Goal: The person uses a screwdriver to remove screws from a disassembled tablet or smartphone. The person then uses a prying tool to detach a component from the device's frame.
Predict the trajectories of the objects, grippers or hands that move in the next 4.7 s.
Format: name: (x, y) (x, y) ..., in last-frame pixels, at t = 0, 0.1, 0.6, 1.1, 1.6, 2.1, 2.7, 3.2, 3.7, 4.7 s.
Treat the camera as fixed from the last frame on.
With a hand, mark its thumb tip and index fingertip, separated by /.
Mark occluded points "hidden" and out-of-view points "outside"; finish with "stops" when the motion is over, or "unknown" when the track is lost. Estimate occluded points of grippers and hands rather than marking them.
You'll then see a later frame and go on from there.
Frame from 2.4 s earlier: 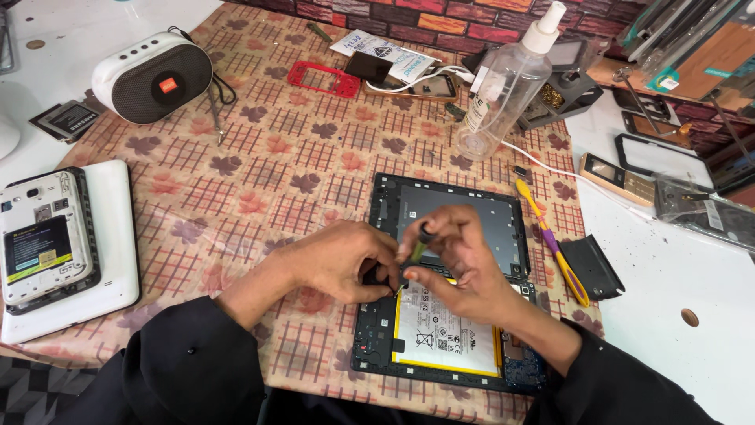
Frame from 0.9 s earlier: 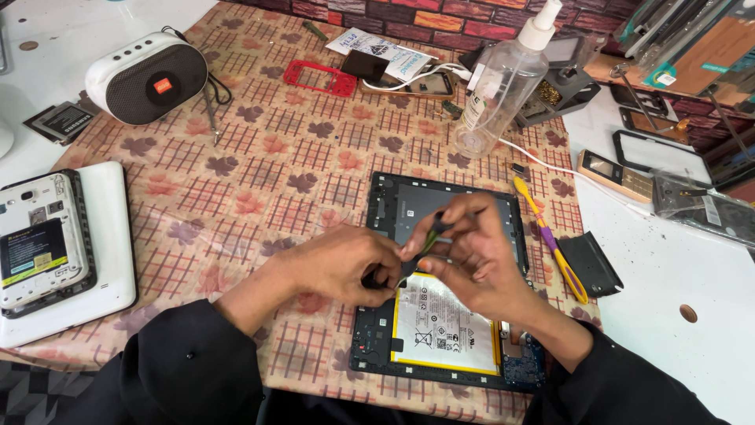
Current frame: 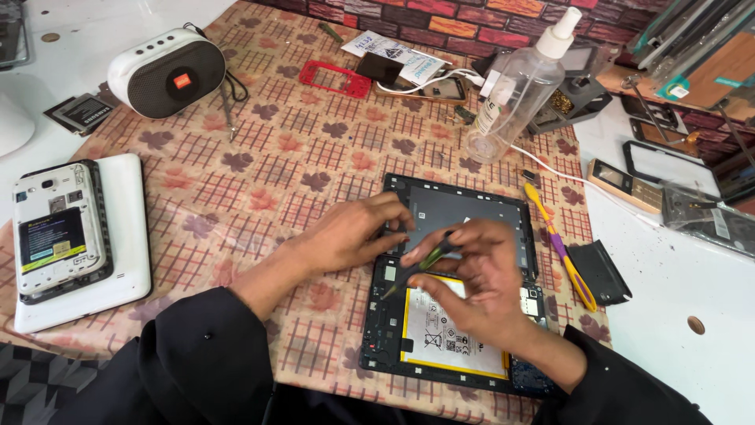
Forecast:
green and black screwdriver: (423, 262) (411, 271) (411, 273) (408, 259) (400, 278) (399, 276) (400, 281) (409, 276) (406, 276) (424, 254)
left hand: (403, 242)/(405, 225) (402, 237)/(409, 220) (389, 261)/(393, 251) (373, 285)/(376, 266) (369, 292)/(381, 275) (375, 306)/(375, 287) (363, 313)/(379, 300) (370, 313)/(381, 296) (372, 314)/(375, 299) (396, 250)/(397, 233)
right hand: (418, 282)/(454, 239) (405, 292)/(432, 249) (406, 293)/(430, 249) (403, 282)/(417, 227) (398, 294)/(408, 257) (397, 294)/(409, 251) (400, 324)/(420, 272) (399, 291)/(427, 254) (407, 292)/(423, 253) (423, 265)/(457, 221)

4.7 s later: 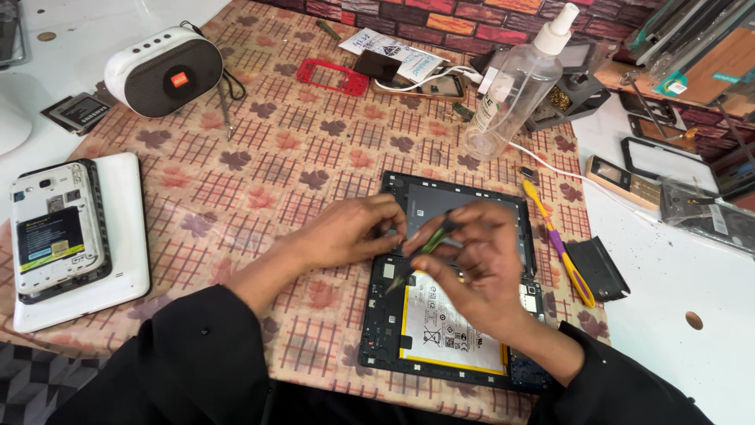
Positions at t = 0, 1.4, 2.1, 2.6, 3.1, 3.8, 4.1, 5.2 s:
green and black screwdriver: (422, 251) (382, 279) (385, 277) (383, 279) (388, 278) (418, 256) (427, 253) (404, 250)
left hand: (394, 248)/(396, 231) (367, 275)/(379, 265) (356, 299)/(358, 289) (353, 301)/(362, 295) (354, 309)/(366, 300) (359, 315)/(368, 312) (360, 315)/(360, 308) (399, 215)/(391, 202)
right hand: (422, 263)/(455, 218) (382, 300)/(383, 263) (387, 294)/(393, 258) (385, 302)/(391, 262) (392, 296)/(401, 258) (418, 273)/(446, 229) (424, 272)/(455, 226) (395, 270)/(423, 227)

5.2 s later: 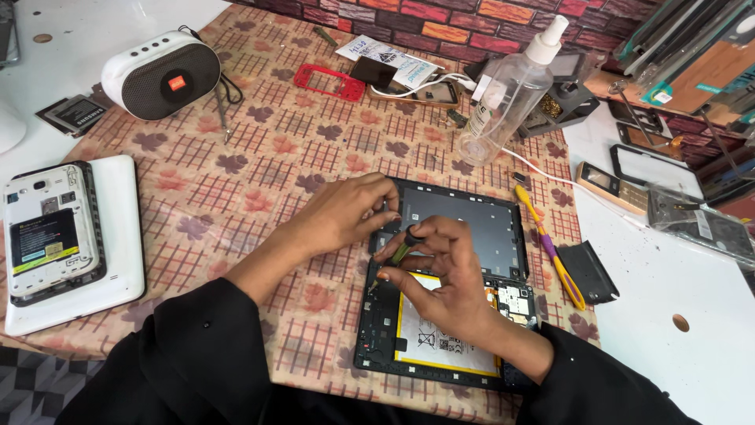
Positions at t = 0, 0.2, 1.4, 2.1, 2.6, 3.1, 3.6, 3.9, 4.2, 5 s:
green and black screwdriver: (399, 254) (400, 254) (390, 261) (388, 261) (388, 266) (387, 263) (387, 263) (397, 255) (432, 234) (394, 301)
left hand: (394, 219)/(386, 206) (395, 230)/(391, 220) (362, 290)/(360, 272) (362, 291)/(359, 277) (355, 288)/(361, 281) (353, 293)/(361, 284) (359, 300)/(363, 288) (360, 303)/(362, 289) (362, 298)/(367, 288) (394, 229)/(388, 214)
right hand: (390, 273)/(418, 231) (392, 274)/(421, 231) (386, 280)/(406, 240) (383, 283)/(396, 245) (379, 301)/(403, 252) (381, 295)/(403, 241) (382, 285)/(401, 243) (388, 279)/(410, 235) (428, 248)/(470, 205) (386, 334)/(407, 275)

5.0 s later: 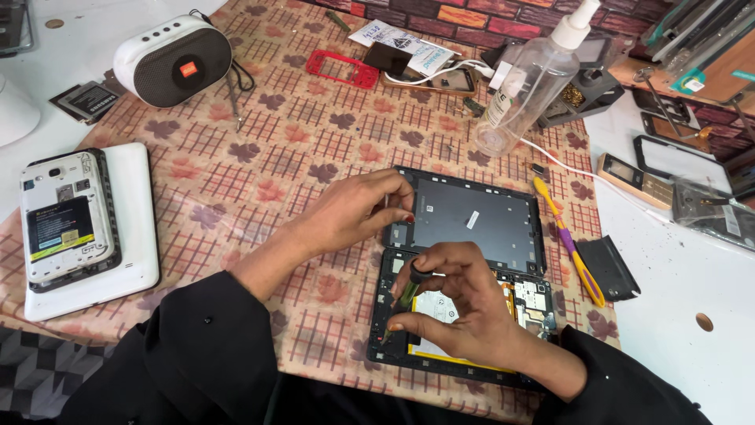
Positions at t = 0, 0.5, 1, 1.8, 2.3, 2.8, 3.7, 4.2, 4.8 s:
green and black screwdriver: (407, 294) (407, 282) (402, 279) (392, 303) (390, 299) (389, 296) (399, 289) (400, 294) (449, 269)
left hand: (407, 221)/(400, 205) (409, 221)/(402, 208) (407, 222)/(399, 211) (378, 295)/(386, 272) (369, 293)/(385, 275) (373, 285)/(382, 269) (362, 325)/(370, 313) (363, 326)/(365, 313) (380, 282)/(387, 275)
right hand: (398, 327)/(421, 268) (399, 308)/(426, 254) (394, 307)/(421, 253) (393, 338)/(412, 296) (383, 341)/(405, 287) (388, 331)/(403, 281) (398, 312)/(408, 274) (395, 316)/(411, 279) (441, 295)/(476, 244)

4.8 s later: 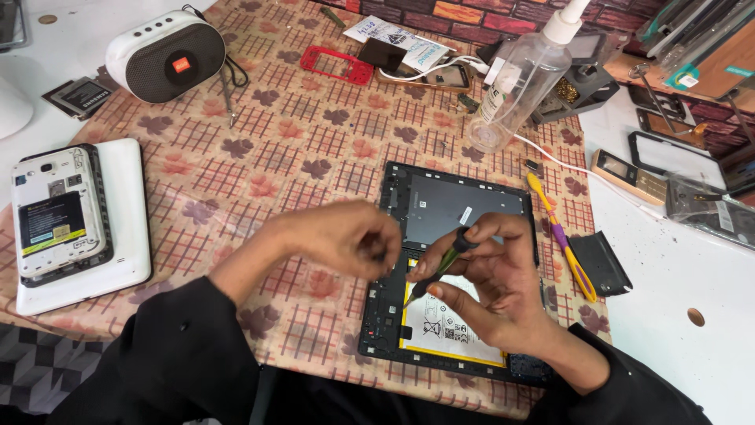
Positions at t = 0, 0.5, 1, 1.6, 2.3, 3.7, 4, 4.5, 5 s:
green and black screwdriver: (441, 264) (423, 275) (408, 292) (414, 305) (410, 300) (398, 316) (401, 310) (411, 296) (548, 227)
left hand: (375, 278)/(381, 271) (400, 221)/(399, 209) (401, 219)/(399, 206) (399, 218)/(398, 206) (395, 219)/(397, 206) (366, 327)/(374, 310) (371, 325)/(379, 313) (375, 332)/(380, 314) (409, 228)/(409, 220)
right hand: (434, 290)/(468, 239) (414, 301)/(445, 246) (400, 317)/(424, 264) (382, 325)/(444, 283) (403, 314)/(430, 279) (400, 356)/(418, 306) (401, 330)/(417, 295) (412, 316)/(434, 278) (533, 238)/(613, 215)

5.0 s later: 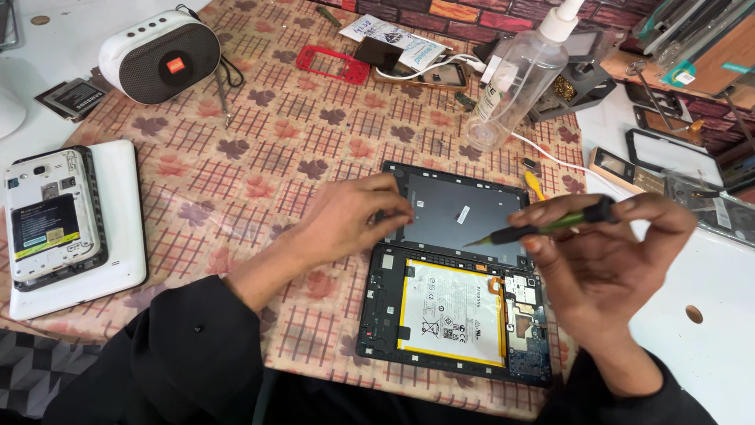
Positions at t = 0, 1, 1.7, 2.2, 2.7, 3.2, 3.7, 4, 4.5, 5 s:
green and black screwdriver: (546, 226) (518, 235) (501, 246) (507, 246) (535, 249) (574, 261) (551, 255) (547, 255) (544, 255) (536, 255)
black plastic tablet speaker module: (381, 303) (381, 303) (381, 303) (376, 315) (365, 294) (288, 277) (290, 269) stops
left hand: (407, 227)/(407, 219) (350, 379)/(380, 253) (364, 352)/(386, 266) (363, 336)/(377, 284) (330, 321)/(344, 290) (233, 338)/(257, 298) (451, 321)/(441, 295) (495, 320)/(491, 270) (495, 319)/(488, 274) (482, 294)/(491, 275)
right hand: (531, 237)/(611, 213) (506, 252)/(561, 228) (492, 264)/(540, 232) (500, 262)/(550, 229) (525, 269)/(587, 241) (568, 276)/(620, 244) (544, 267)/(588, 236) (539, 267)/(583, 239) (536, 267)/(581, 237) (529, 276)/(558, 238)

